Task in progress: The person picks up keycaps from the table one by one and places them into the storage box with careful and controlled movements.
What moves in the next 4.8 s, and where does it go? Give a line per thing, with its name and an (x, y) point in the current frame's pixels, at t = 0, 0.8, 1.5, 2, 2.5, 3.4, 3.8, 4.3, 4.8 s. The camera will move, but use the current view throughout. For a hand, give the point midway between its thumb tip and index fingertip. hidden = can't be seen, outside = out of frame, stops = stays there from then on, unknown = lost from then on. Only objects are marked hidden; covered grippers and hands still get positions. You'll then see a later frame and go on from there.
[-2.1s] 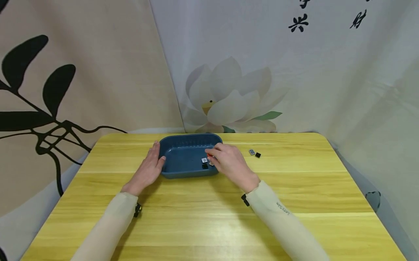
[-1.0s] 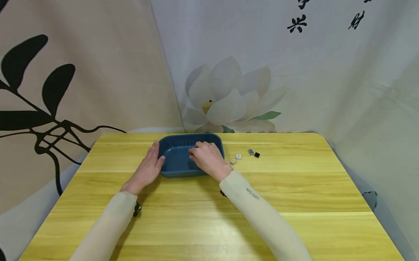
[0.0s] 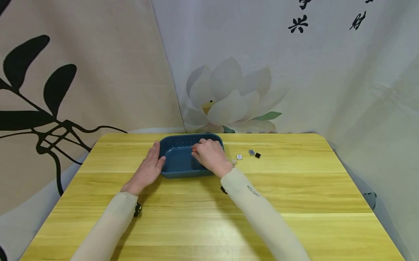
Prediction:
black keycap: (240, 178) (240, 178) (240, 178) (240, 178) (240, 178) (242, 182) (243, 181) (242, 172) (237, 165)
right hand: (188, 151) (220, 145) (231, 158) (231, 169) (230, 180) (238, 183) (239, 182) (237, 172) (231, 165)

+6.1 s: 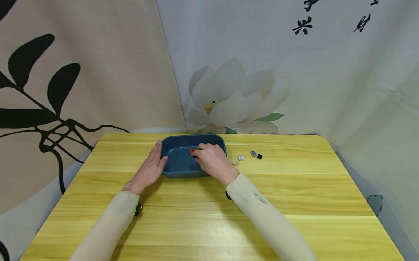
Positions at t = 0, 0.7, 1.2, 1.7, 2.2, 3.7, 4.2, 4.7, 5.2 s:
right hand: (189, 158) (188, 157) (188, 159) (195, 151) (221, 144) (231, 164) (234, 165) (234, 162) (233, 157)

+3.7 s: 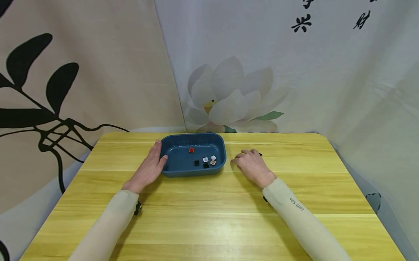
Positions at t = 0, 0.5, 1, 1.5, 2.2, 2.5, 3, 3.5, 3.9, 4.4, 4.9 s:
pinkish white keycap: (234, 162) (236, 163) (238, 161) (237, 156) (224, 150) (210, 153) (193, 157) (196, 159) (199, 160) (202, 162) (202, 162)
right hand: (231, 163) (233, 164) (233, 161) (233, 156) (219, 148) (205, 152) (189, 156) (188, 157) (191, 158) (197, 155) (223, 143)

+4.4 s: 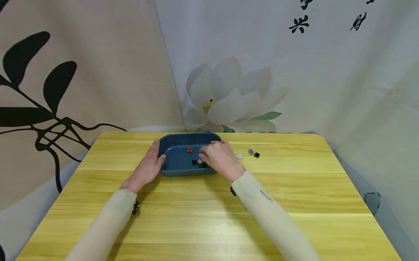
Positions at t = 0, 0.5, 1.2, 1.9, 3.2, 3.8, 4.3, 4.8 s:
white keycap: (239, 156) (239, 156) (239, 156) (238, 158) (239, 156) (235, 150) (222, 149) (214, 154)
right hand: (195, 155) (221, 143) (231, 152) (233, 158) (234, 155) (229, 149) (217, 149) (210, 153)

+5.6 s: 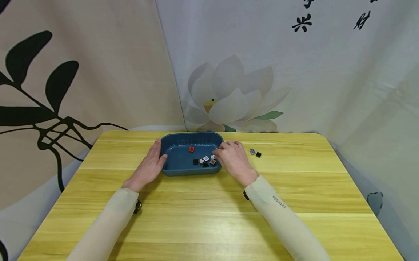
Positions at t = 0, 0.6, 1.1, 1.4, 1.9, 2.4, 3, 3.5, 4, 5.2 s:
black keycap: (259, 154) (259, 154) (259, 154) (259, 154) (259, 154) (259, 154) (258, 154) (258, 154) (260, 155) (251, 149)
right hand: (210, 155) (216, 148) (233, 140) (242, 139) (252, 143) (251, 152) (250, 155) (251, 157) (255, 157) (245, 150)

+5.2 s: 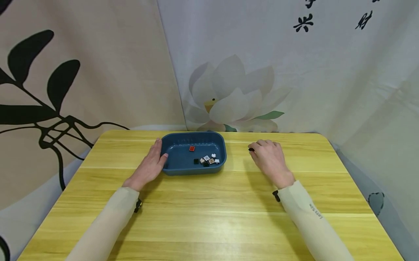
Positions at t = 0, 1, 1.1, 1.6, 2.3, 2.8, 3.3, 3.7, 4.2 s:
black keycap: (251, 149) (223, 147) (221, 147) (213, 147) (209, 145) (207, 147) (208, 150) (210, 157) (210, 157)
right hand: (246, 150) (218, 148) (216, 148) (208, 147) (204, 146) (202, 148) (203, 150) (208, 146) (231, 138)

